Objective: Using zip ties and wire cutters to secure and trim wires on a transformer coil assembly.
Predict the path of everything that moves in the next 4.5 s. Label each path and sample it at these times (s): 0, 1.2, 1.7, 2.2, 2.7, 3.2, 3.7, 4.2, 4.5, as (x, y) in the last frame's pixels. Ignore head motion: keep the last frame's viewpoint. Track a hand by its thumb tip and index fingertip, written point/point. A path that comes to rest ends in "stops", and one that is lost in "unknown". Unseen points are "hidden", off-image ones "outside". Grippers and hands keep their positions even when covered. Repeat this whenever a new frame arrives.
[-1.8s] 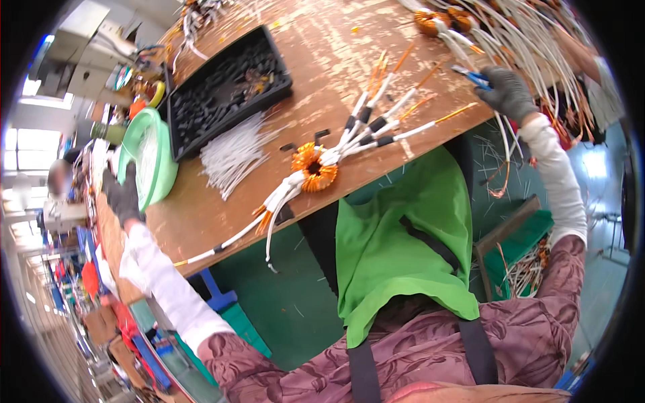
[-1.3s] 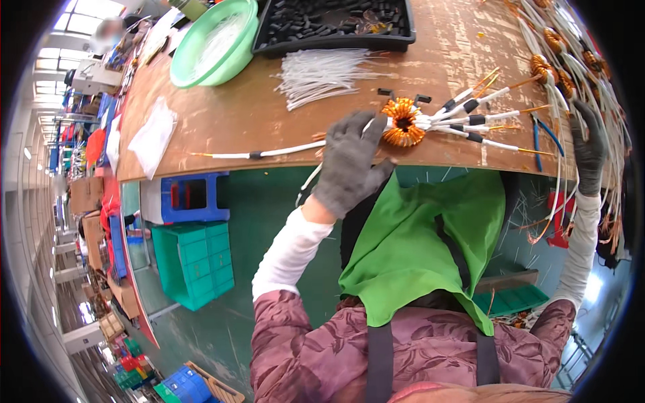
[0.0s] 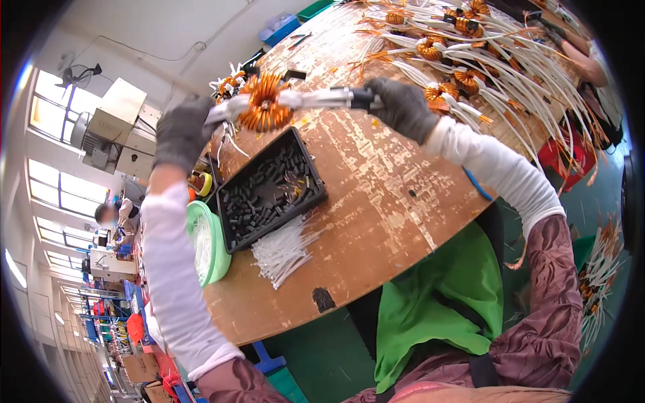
copper coil assembly with white leads: (264, 103) (312, 108) stops
copper coil assembly with white leads: (437, 96) (441, 94) (466, 60) (437, 152) (324, 317) (314, 314) (309, 299) stops
left hand: (218, 119)/(211, 110) (358, 149)/(364, 133) (348, 266)/(355, 253) (364, 176)/(389, 159) (295, 248)/(302, 263) (325, 264)/(331, 268) (276, 334)/(272, 331) (368, 252)/(361, 255) (372, 253)/(366, 258)
right hand: (368, 106)/(370, 93) (467, 124)/(473, 109) (507, 75)/(510, 61) (514, 210)/(506, 175) (407, 313)/(402, 300) (390, 256)/(387, 246) (366, 239)/(368, 233) (392, 230)/(397, 211) (445, 166)/(452, 148)

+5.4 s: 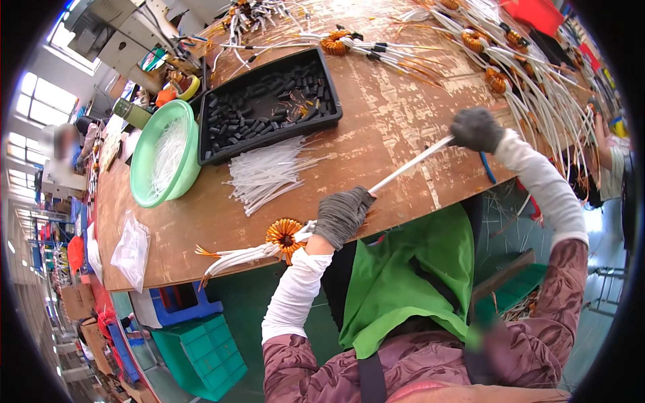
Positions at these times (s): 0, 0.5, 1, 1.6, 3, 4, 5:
copper coil assembly with white leads: (286, 239) (289, 242) (293, 239) (286, 233) hidden (338, 236) (338, 238)
left hand: (375, 196)/(364, 200) (382, 202)/(369, 205) (389, 212)/(378, 209) (370, 212)/(364, 204) (386, 171)/(387, 159) (498, 108)/(496, 110) (507, 124)/(505, 129)
right hand: (453, 146)/(462, 134) (417, 29)/(421, 25) (319, 97)/(312, 93) (300, 96)/(299, 90) (513, 110)/(502, 107) (534, 124)/(529, 110) (535, 113)/(525, 110)

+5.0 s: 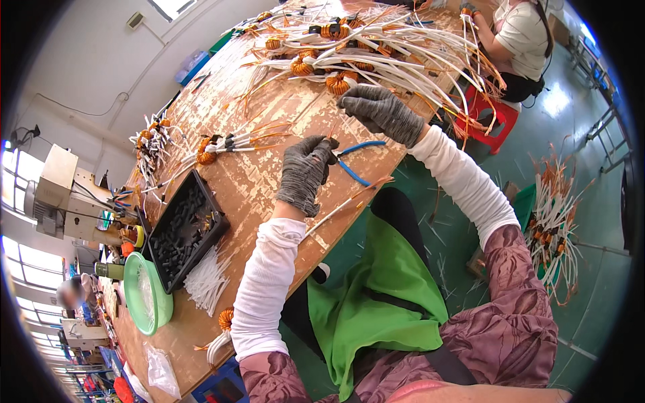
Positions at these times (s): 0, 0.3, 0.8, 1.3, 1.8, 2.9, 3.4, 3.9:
small black ferrite sleeve: hidden hidden hidden (336, 141) (339, 143) (332, 139) (323, 160) (311, 204)
left hand: (332, 141)/(339, 143) (334, 142)/(342, 145) (337, 143)/(343, 146) (338, 143)/(343, 147) (339, 147)/(346, 150) (328, 154)/(331, 139) (333, 173)/(333, 162) (303, 244)/(300, 225)
right hand: (351, 105)/(345, 109) (354, 103)/(354, 112) (344, 112)/(343, 116) (337, 134)/(335, 131) (349, 139)/(341, 136) (333, 128)/(346, 141) (329, 157)/(325, 154) (309, 203)/(311, 200)

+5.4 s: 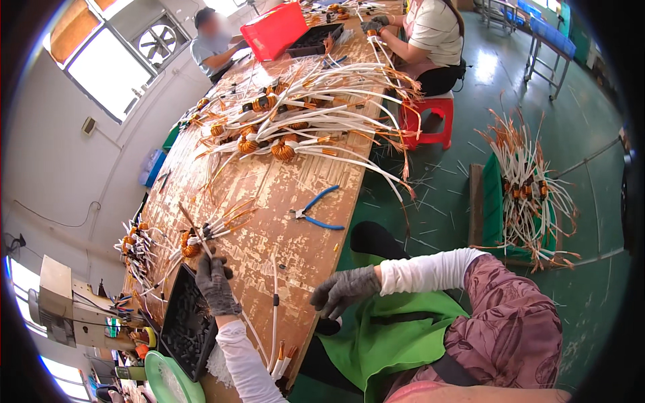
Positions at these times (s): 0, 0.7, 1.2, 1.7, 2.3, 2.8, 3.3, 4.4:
copper coil assembly with white leads: (274, 388) outside (289, 306) (286, 358) (254, 401) (254, 402) (253, 401) (249, 384)
small black ferrite sleeve: hidden hidden hidden hidden hidden (296, 189) (283, 194) (278, 196)
left hand: (216, 258)/(215, 248) (271, 219)/(274, 211) (287, 201)/(289, 211) (294, 203)/(297, 199) (294, 198)/(297, 196) (294, 198)/(297, 196) (292, 200)/(297, 198) (301, 199)/(301, 196)
right hand: (329, 305)/(316, 304) (291, 208)/(270, 201) (287, 200)/(278, 191) (340, 165)/(336, 164) (318, 170)/(308, 172) (316, 174)/(310, 178) (305, 185)/(297, 186) (308, 188)/(303, 181)

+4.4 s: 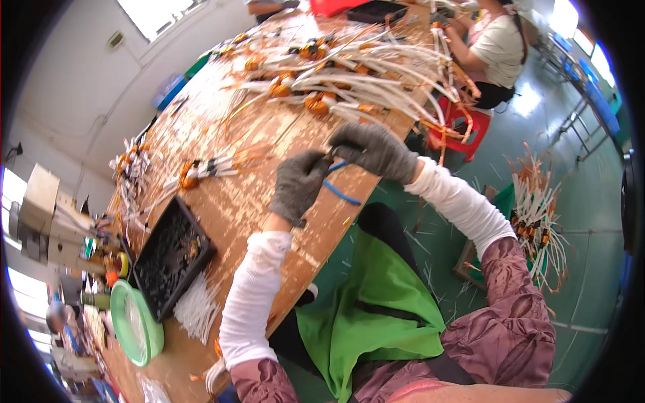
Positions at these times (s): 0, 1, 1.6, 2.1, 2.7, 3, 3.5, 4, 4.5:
copper coil assembly with white leads: (220, 348) (258, 337) (211, 374) (214, 377) (233, 353) (233, 353) (227, 357) stops
small black ferrite sleeve: (332, 152) (305, 168) (295, 187) (268, 241) (279, 244) stops
small bunch of white zip ties: hidden hidden hidden hidden hidden hidden (184, 309) (180, 276) (224, 260)
left hand: (328, 162)/(328, 160) (309, 190)/(309, 167) (293, 224)/(289, 197) (270, 246)/(267, 226) (189, 321)/(185, 315) (215, 332)/(208, 327) (190, 329)/(185, 327) (205, 288)/(204, 285) (235, 276)/(235, 272)
right hand: (342, 153)/(338, 144) (312, 169)/(309, 160) (301, 185)/(300, 179) (275, 206)/(277, 209) (272, 221)/(285, 227) (286, 209)/(293, 210) (282, 216)/(287, 219) (209, 292)/(212, 297) (249, 279)/(250, 285)

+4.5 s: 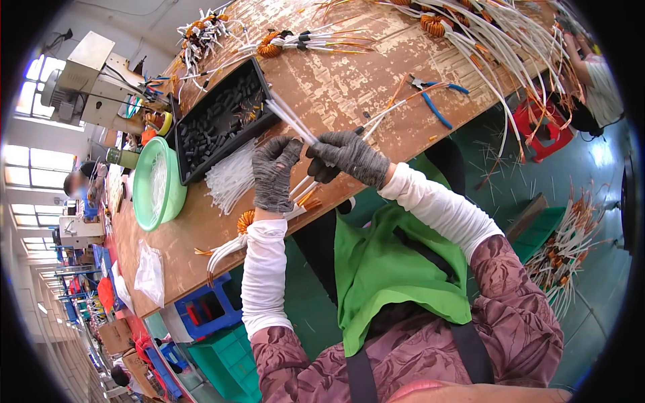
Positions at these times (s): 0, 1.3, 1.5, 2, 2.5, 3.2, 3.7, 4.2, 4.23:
small bunch of white zip ties: (294, 121) (349, 151) (376, 134) (355, 138) (365, 135) (369, 139) (369, 146) (366, 162) (364, 157)
white zip tie: hidden (294, 155) (293, 142) (323, 143) (342, 161) (345, 162) (352, 171) (356, 179) (360, 183)
left hand: (299, 143)/(299, 140) (305, 154)/(312, 154) (300, 137)/(305, 141) (332, 146)/(339, 149) (331, 159)/(332, 153) (330, 156)/(329, 149) (347, 172)/(350, 161) stops
right hand: (315, 150)/(311, 159) (345, 172)/(345, 173) (367, 156)/(364, 159) (351, 167)/(349, 171) (358, 163)/(353, 171) (360, 165)/(349, 174) (358, 172)/(355, 178) (364, 189)/(358, 197) (367, 184)/(360, 193)

